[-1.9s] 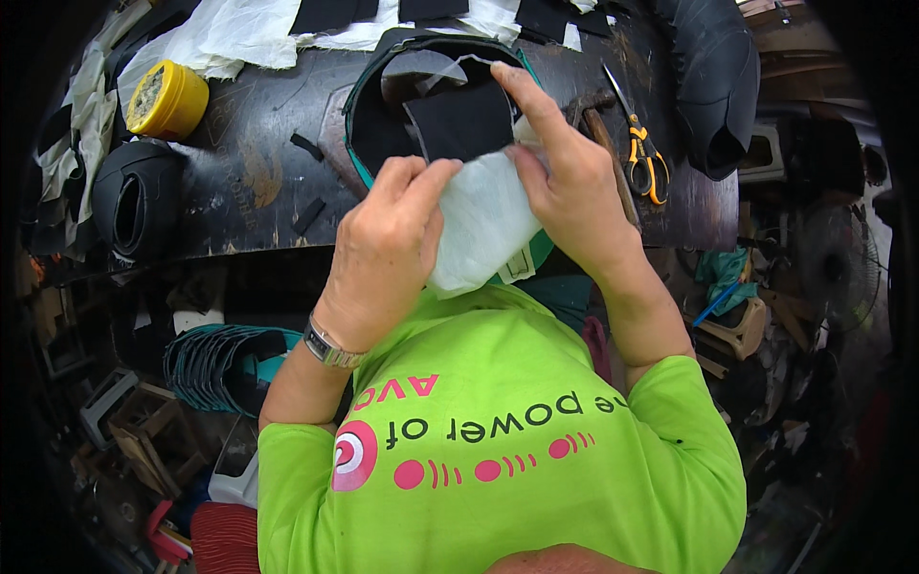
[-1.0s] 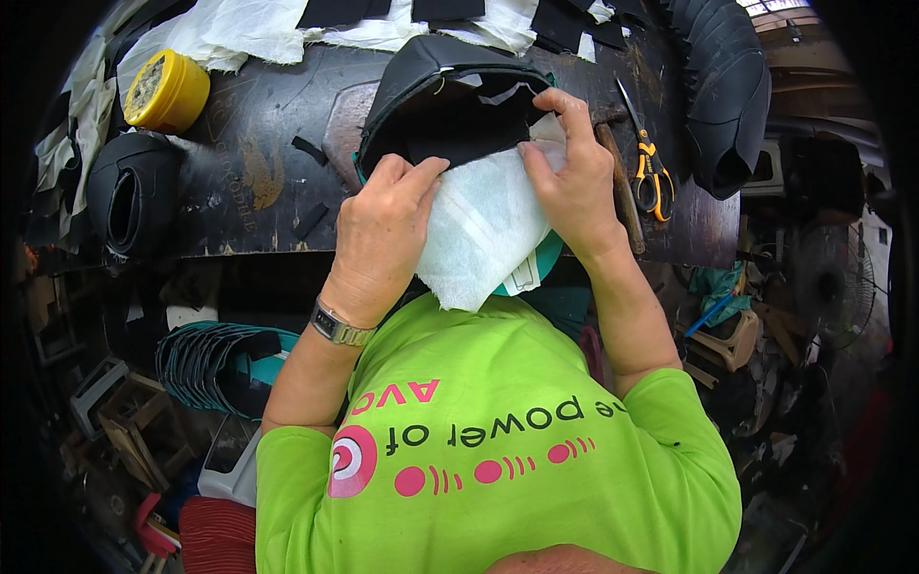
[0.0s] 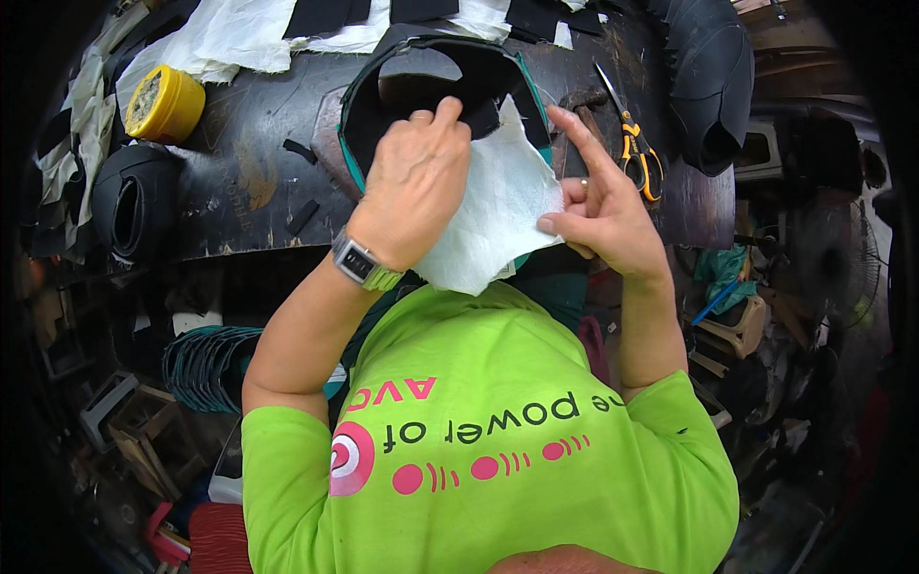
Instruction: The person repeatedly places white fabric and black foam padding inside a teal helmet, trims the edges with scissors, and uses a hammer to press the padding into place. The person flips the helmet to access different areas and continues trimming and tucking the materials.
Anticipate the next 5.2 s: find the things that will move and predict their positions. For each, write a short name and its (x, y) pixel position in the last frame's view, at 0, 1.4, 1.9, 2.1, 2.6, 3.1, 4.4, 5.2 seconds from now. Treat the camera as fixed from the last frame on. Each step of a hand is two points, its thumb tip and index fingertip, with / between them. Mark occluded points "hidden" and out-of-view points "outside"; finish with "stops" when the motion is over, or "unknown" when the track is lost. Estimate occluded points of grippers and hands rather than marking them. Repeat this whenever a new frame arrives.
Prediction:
teal and black shoe upper with white fabric lining: (459, 151) (295, 201) (421, 179) (434, 181) stops
left hand: (443, 153)/(450, 136) (336, 196)/(339, 139) (448, 199)/(430, 145) (446, 172)/(438, 150) (439, 172)/(469, 153) (448, 180)/(453, 132) (479, 210)/(457, 170) (453, 204)/(458, 172)
right hand: (540, 221)/(550, 116) (361, 298)/(361, 164) (525, 160)/(506, 87) (518, 147)/(520, 76) (520, 201)/(499, 137) (515, 179)/(501, 160) (523, 183)/(515, 167) (524, 192)/(516, 178)

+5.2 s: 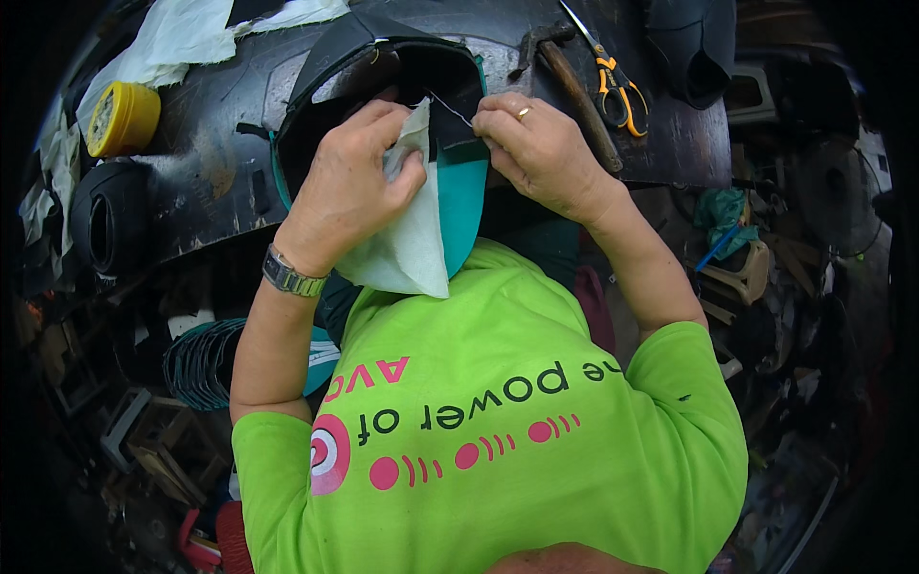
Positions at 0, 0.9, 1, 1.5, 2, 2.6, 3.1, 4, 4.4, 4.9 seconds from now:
teal and black shoe upper with white fabric lining: (395, 143) (383, 157) (379, 157) (365, 150) (369, 150) (367, 158) (372, 157) (398, 149) stops
left hand: (414, 158)/(416, 124) (431, 233)/(418, 153) (438, 225)/(412, 153) (434, 254)/(399, 174) (363, 197)/(358, 170) (293, 152)/(279, 122) (286, 158)/(294, 140) (329, 181)/(302, 141) (324, 189)/(302, 149) (371, 194)/(281, 124)
right hand: (492, 137)/(480, 122) (614, 106)/(620, 65) (596, 105)/(608, 53) (442, 164)/(421, 144) (440, 132)/(413, 90) (452, 137)/(427, 123) (472, 135)/(444, 107) (443, 158)/(413, 135) (437, 146)/(451, 79) (468, 142)/(472, 77)

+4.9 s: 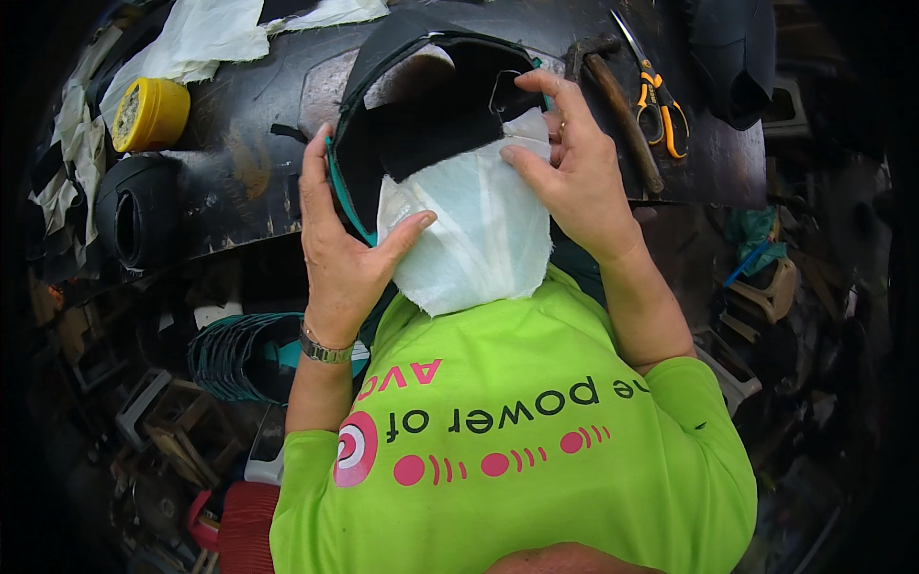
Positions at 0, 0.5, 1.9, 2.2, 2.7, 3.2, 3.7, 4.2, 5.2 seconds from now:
teal and black shoe upper with white fabric lining: (448, 161) (448, 154) (444, 177) (424, 208) (438, 228) (444, 231) (447, 234) (449, 235) (450, 242)
orange and black scissors: (652, 83) (652, 83) (652, 83) (652, 83) (652, 83) (652, 83) (652, 83) (655, 85) (554, 251)
left hand: (412, 205)/(320, 130) (493, 243)/(480, 154) (440, 101)/(467, 55) (404, 103)/(433, 74) (437, 132)/(468, 108) (453, 134)/(459, 124) (450, 151)/(481, 116) (447, 162)/(482, 125) (459, 157)/(471, 148)
right hand: (512, 156)/(518, 88) (509, 143)/(514, 83) (516, 81)/(503, 7) (498, 158)/(502, 67) (490, 272)/(449, 232) (490, 260)/(472, 242) (606, 179)/(609, 153) (656, 123)/(674, 92) (590, 278)/(568, 238)

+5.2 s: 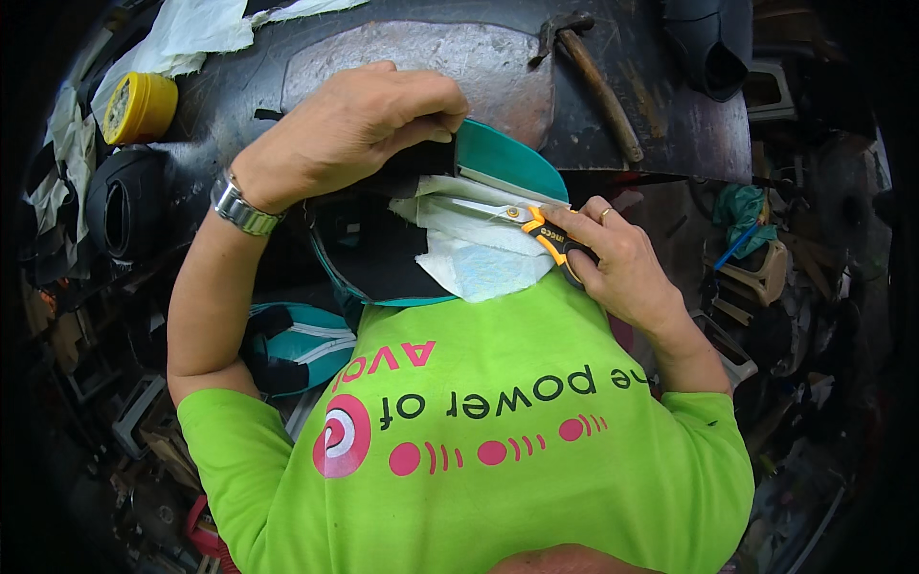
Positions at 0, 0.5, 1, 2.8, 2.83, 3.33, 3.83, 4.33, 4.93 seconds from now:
teal and black shoe upper with white fabric lining: (428, 212) (428, 216) (429, 212) (429, 208) (429, 208) (414, 207) (405, 190) (359, 154) (360, 138)
orange and black scissors: (534, 221) (550, 213) (575, 192) (634, 86) stops
left hand: (435, 130)/(446, 120) (428, 148)/(439, 126) (440, 133)/(439, 118) (391, 140)/(392, 123) (391, 139)/(392, 121) (392, 113)/(403, 98) (400, 98)/(422, 52) (312, 170)/(339, 136) (393, 179)/(404, 148)
right hand: (574, 250)/(549, 210) (594, 250)/(573, 207) (620, 234)/(595, 183) (434, 144)/(390, 64) (433, 146)/(386, 67) (460, 170)/(429, 61) (439, 118)/(429, 7) (431, 136)/(411, 30) (535, 86)/(541, 21)

